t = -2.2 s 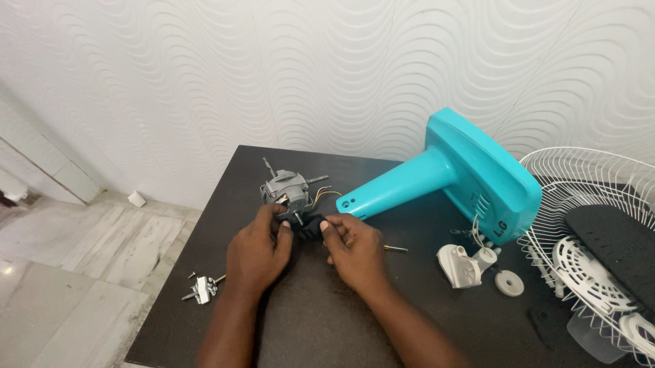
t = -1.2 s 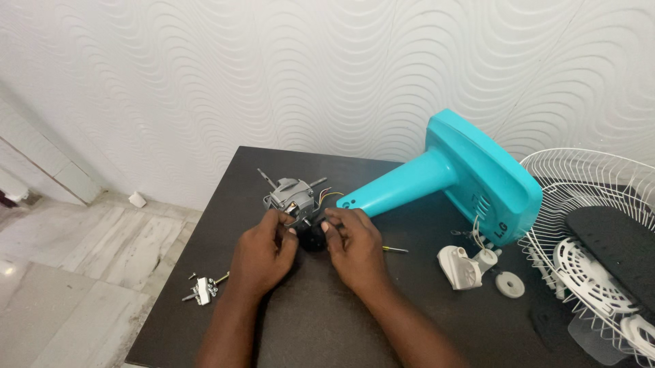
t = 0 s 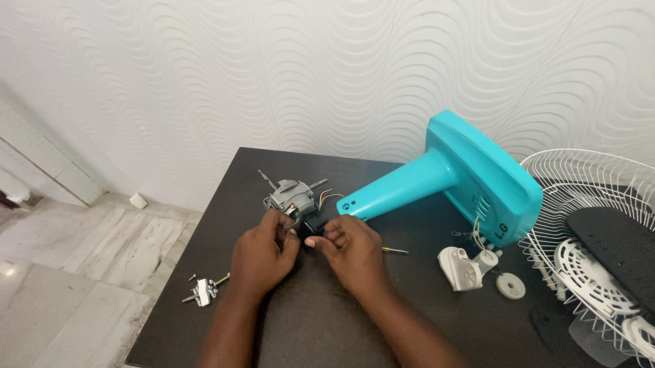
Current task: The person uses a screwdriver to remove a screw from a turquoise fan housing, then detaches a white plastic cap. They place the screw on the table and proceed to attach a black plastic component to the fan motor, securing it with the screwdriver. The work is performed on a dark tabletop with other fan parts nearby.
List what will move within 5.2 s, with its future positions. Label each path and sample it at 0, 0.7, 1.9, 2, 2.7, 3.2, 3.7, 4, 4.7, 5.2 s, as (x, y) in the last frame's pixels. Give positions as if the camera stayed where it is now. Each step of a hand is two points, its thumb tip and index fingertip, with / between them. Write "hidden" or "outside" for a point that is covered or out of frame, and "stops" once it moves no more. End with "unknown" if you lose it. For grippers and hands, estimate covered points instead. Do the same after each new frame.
yellow screwdriver: (386, 249) (386, 249) (386, 249) (386, 249) (386, 249) (386, 249) (386, 249) (386, 249) (350, 245) (330, 243)
left hand: (293, 233)/(286, 224) (293, 233)/(286, 225) (299, 229)/(283, 226) (300, 228)/(284, 226) (295, 231)/(287, 223) (300, 230)/(286, 227) (295, 231)/(280, 225) (290, 229)/(274, 225) (290, 227)/(278, 218) (285, 223)/(277, 216)
right hand: (309, 240)/(329, 231) (306, 243)/(322, 228) (308, 248)/(322, 224) (309, 249)/(322, 227) (315, 238)/(324, 226) (313, 239)/(326, 226) (310, 240)/(322, 223) (333, 231)/(337, 222) (348, 257)/(351, 238) (327, 247)/(331, 232)

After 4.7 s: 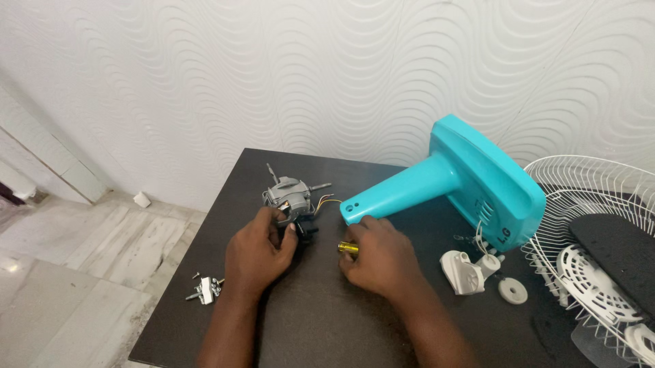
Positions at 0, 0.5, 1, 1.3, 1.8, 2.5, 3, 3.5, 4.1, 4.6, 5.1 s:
yellow screwdriver: (351, 247) (333, 244) (337, 241) (334, 244) (322, 258) stops
left hand: (292, 228)/(280, 219) (288, 224)/(280, 217) (299, 243)/(292, 238) (293, 265)/(287, 262) (250, 307)/(245, 302) (230, 303)/(193, 295) (211, 311)/(195, 300) (210, 306)/(204, 302) (214, 313)/(197, 304) (217, 311)/(205, 311) (232, 311)/(218, 317)
right hand: (349, 259)/(352, 241) (328, 249)/(333, 234) (320, 241)/(329, 232) (318, 242)/(332, 240) (307, 258)/(318, 256) (306, 264)/(317, 262) stops

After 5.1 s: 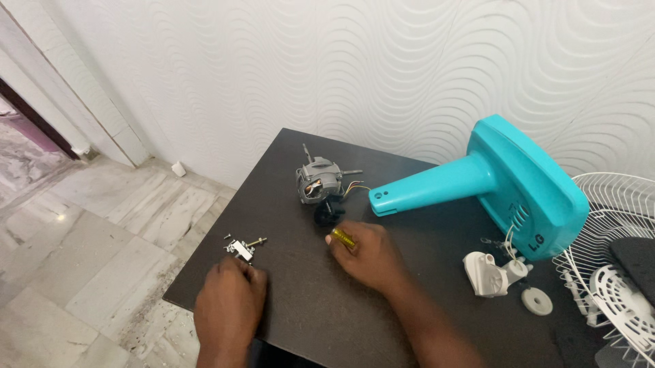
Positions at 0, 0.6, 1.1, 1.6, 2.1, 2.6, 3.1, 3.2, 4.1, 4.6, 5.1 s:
grey metal fan motor: (319, 180) (319, 180) (319, 180) (325, 176) (323, 174) (325, 177) (325, 179) (326, 180) (333, 181) (338, 184) (340, 186)
black plastic component: (327, 213) (327, 213) (327, 213) (328, 211) (332, 207) (330, 202) (330, 205) (331, 207) (336, 212) (339, 219) (342, 222)
yellow screwdriver: (345, 238) (341, 242) (351, 234) (386, 213) (381, 212) (381, 212) (377, 214) (377, 213) (382, 211) stops
small silver screw: hidden (306, 259) (327, 235) (349, 212) (349, 208) (345, 208) (346, 211) (347, 208) (349, 206) (350, 207) hidden
left hand: (255, 273)/(241, 276) (304, 267)/(291, 267) (331, 244)/(318, 241) (343, 219)/(318, 187) (345, 215)/(323, 188) (344, 212)/(323, 193) (345, 218)/(320, 193) (347, 223)/(321, 196) (345, 236)/(328, 197) (350, 241)/(333, 200) (353, 243)/(337, 204)
right hand: (329, 242)/(339, 243) (323, 245)/(328, 242) (331, 235)/(329, 235) (358, 212)/(359, 206) (357, 210)/(356, 204) (351, 210)/(354, 205) (349, 211)/(349, 208) (351, 211)/(350, 208) (353, 210)/(356, 206) (353, 212)/(355, 209) (352, 211)/(360, 214)

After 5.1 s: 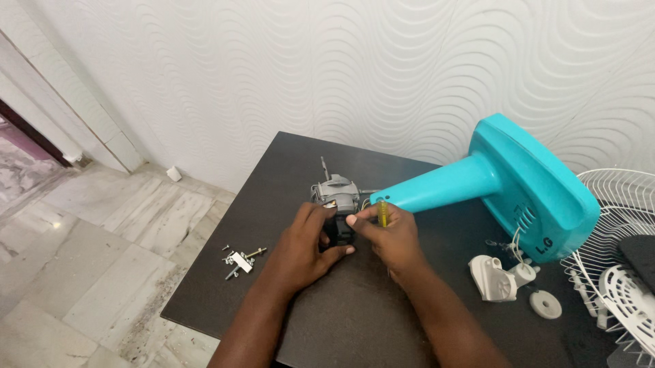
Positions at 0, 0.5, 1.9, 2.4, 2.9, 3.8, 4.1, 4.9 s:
right hand: (350, 218)/(358, 221) (352, 216)/(353, 215) (355, 219)/(362, 212) (356, 221)/(362, 211) (355, 218)/(362, 210) (358, 215)/(364, 208) (358, 213)/(364, 208) (372, 201)/(367, 204)

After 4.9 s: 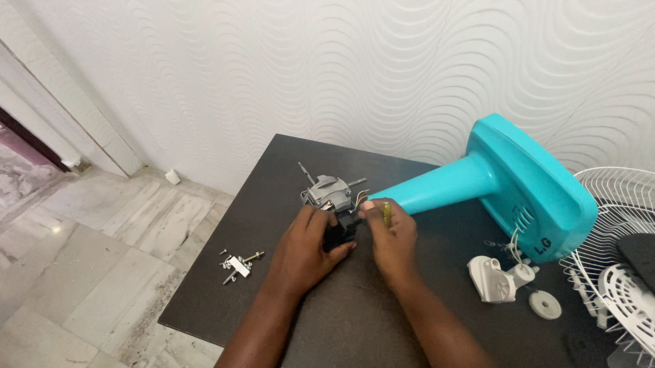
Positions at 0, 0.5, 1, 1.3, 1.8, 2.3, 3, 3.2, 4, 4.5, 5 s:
grey metal fan motor: (329, 193) (302, 184) (297, 182) stops
black plastic component: (341, 229) (319, 213) (314, 211) stops
yellow screwdriver: (387, 215) (379, 211) (361, 214) (360, 213) (354, 215) (353, 214) (350, 213) stops
left hand: (351, 248)/(331, 224) (334, 228)/(307, 204) (332, 225)/(300, 194) (332, 224)/(300, 194) (332, 224)/(300, 196) (332, 225)/(299, 196) (330, 224)/(298, 196) (330, 224)/(298, 194) (331, 222)/(302, 185) stops
right hand: (368, 202)/(363, 205) (389, 198)/(380, 200) (357, 214)/(360, 205) (357, 216)/(358, 206) (350, 218)/(352, 208) (348, 219)/(357, 209) (347, 212)/(357, 213) (345, 218)/(355, 211) (341, 223)/(356, 211) (343, 222)/(352, 213) (340, 220)/(355, 219)

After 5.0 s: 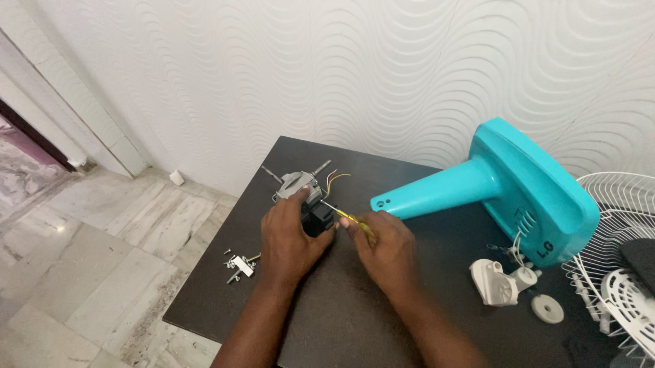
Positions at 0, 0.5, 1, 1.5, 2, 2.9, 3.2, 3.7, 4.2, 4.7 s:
left hand: (333, 227)/(305, 189) (335, 227)/(307, 189) (334, 229)/(307, 190) (335, 229)/(307, 190) (334, 228)/(307, 191) (335, 229)/(308, 191) (338, 227)/(308, 191) (337, 229)/(309, 192) (341, 234)/(310, 190) (343, 238)/(312, 190)

